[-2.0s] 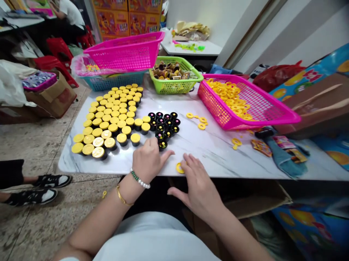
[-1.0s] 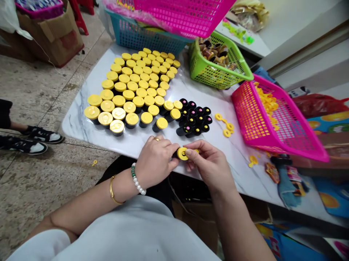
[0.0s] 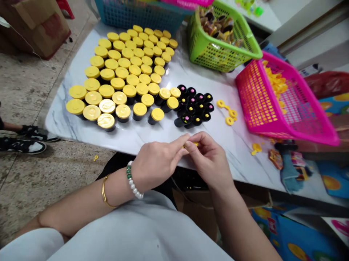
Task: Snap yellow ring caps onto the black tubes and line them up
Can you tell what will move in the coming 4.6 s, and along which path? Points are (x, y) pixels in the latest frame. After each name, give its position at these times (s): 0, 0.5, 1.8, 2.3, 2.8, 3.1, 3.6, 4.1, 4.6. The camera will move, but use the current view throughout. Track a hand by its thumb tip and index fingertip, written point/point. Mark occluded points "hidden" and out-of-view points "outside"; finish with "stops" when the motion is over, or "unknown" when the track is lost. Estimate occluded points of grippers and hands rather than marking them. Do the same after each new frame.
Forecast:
black tube with yellow base: (174, 145) (173, 142) (175, 152) (174, 149) (172, 146) (168, 144) (172, 150) (173, 149) (170, 151)
yellow ring cap: (188, 146) (181, 144) (177, 151) (177, 150) (176, 148) (173, 144) (176, 150) (178, 148) (177, 151)
left hand: (184, 150)/(189, 136) (186, 155)/(184, 142) (175, 154)/(173, 147) (177, 156)/(173, 146) (168, 151)/(169, 146) (174, 152)/(170, 139) (176, 152)/(177, 146) (178, 153)/(177, 146) (178, 154)/(178, 145)
right hand: (182, 140)/(186, 145) (186, 145)/(185, 145) (171, 156)/(178, 150) (171, 157)/(173, 139) (177, 152)/(180, 143) (182, 148)/(182, 143) (172, 140)/(181, 144) (185, 149)/(181, 146) (177, 150)/(178, 145)

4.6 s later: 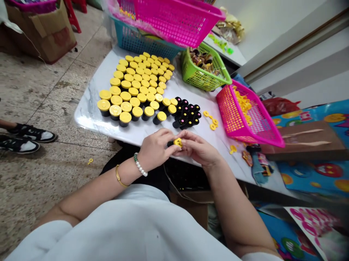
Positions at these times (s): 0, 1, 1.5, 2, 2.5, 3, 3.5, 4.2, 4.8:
black tube with yellow base: (172, 144) (174, 142) (149, 119) stops
black tube with yellow base: hidden hidden hidden (183, 121) (182, 129) (179, 140) (176, 140) (180, 140) (176, 142)
yellow ring cap: (213, 127) (213, 127) (213, 127) (207, 130) (193, 143) (191, 150) (181, 141) stops
left hand: (179, 146)/(179, 139) (167, 144)/(172, 139) (155, 137)/(153, 133) (182, 134)/(179, 123) (181, 133)/(178, 128) (178, 144)/(176, 138) (179, 145)/(174, 141) (180, 133)/(177, 141) (183, 145)/(179, 142)
right hand: (179, 141)/(179, 139) (171, 142)/(174, 139) (156, 129)/(164, 125) (208, 130)/(209, 126) (198, 141)/(199, 135) (192, 149)/(193, 149) (183, 134)/(186, 136) (184, 133)/(187, 137) (186, 137)/(184, 138)

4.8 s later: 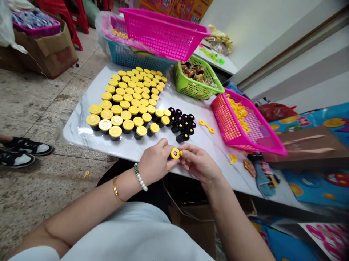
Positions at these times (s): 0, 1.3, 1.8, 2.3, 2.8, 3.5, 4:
black tube with yellow base: (172, 154) (165, 133) stops
black tube with yellow base: hidden (187, 134) (184, 150) (181, 153) (182, 153) (184, 153) (183, 158)
yellow ring cap: (211, 130) (207, 140) (202, 153) (186, 154) (185, 153) (187, 152) (186, 158)
left hand: (179, 157)/(174, 153) (189, 143)/(181, 131) (183, 152)/(181, 148) (182, 157)/(180, 154) (186, 159)/(182, 157) (189, 160)/(184, 152) (189, 160)/(186, 157)
right hand: (180, 150)/(179, 150) (207, 142)/(206, 140) (207, 149)/(206, 149) (188, 149)/(192, 150) (188, 147)/(192, 149) (189, 148)/(192, 151) (185, 152)/(190, 154)

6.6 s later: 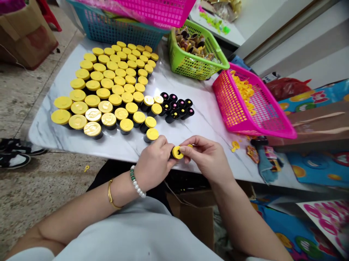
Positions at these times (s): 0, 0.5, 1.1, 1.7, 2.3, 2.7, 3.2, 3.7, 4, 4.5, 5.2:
black tube with yellow base: (172, 152) (171, 152) (173, 154) (173, 155) (157, 125) stops
black tube with yellow base: hidden hidden hidden hidden (190, 111) (190, 111) (190, 111) (193, 122) (184, 145) (180, 148) (179, 151)
yellow ring cap: (236, 144) (236, 144) (236, 144) (236, 144) (236, 144) (225, 144) (208, 142) (202, 125) (188, 150) (189, 158) (184, 152)
left hand: (175, 157)/(175, 153) (180, 157)/(176, 160) (178, 159)/(178, 149) (173, 158)/(177, 150) (169, 163)/(167, 154) (184, 153)/(185, 149) (182, 149)/(182, 146) (181, 149)/(182, 137) (181, 150)/(185, 140) (179, 152)/(179, 147) (180, 155)/(179, 150)
right hand: (178, 147)/(181, 149) (175, 148)/(183, 150) (182, 150)/(183, 149) (171, 154)/(175, 148) (172, 123)/(172, 125) (200, 151)/(213, 137) (204, 142)/(199, 138) (188, 128)/(190, 121) (188, 154)/(178, 141) (190, 158)/(189, 152) (183, 144)/(182, 144)

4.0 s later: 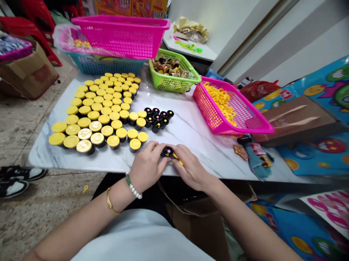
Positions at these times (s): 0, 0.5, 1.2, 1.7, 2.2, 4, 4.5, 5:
black tube with yellow base: (167, 152) (165, 155) (165, 158) (162, 156) (164, 158) (144, 143) stops
yellow ring cap: (176, 156) (177, 164) (173, 158) (172, 157) (170, 156) hidden hidden hidden
left hand: (167, 156)/(169, 147) (166, 159)/(166, 154) (167, 161)/(167, 157) (169, 154)/(168, 159) (169, 163)/(168, 155) (168, 160)/(168, 162) unknown
right hand: (173, 160)/(164, 148) (173, 163)/(174, 158) (167, 151)/(168, 151) (165, 149)/(170, 154) (176, 147)/(172, 155) (219, 120)/(221, 109) unknown

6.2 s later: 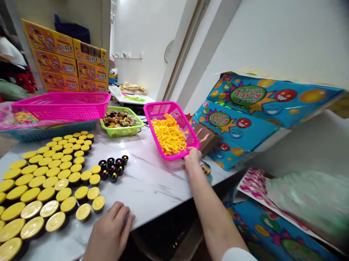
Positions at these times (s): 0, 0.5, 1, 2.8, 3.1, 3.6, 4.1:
pink basket of yellow rings: (171, 130) (166, 133) (161, 137) (165, 140) stops
handful of yellow ring caps: hidden hidden hidden (149, 143) (150, 143) (162, 139) (177, 133)
left hand: (133, 217)/(133, 217) (132, 218)/(132, 219) (132, 218)/(132, 221) (131, 218)/(130, 224) (131, 218)/(130, 224) (161, 171)/(159, 168) (155, 160)/(155, 161)

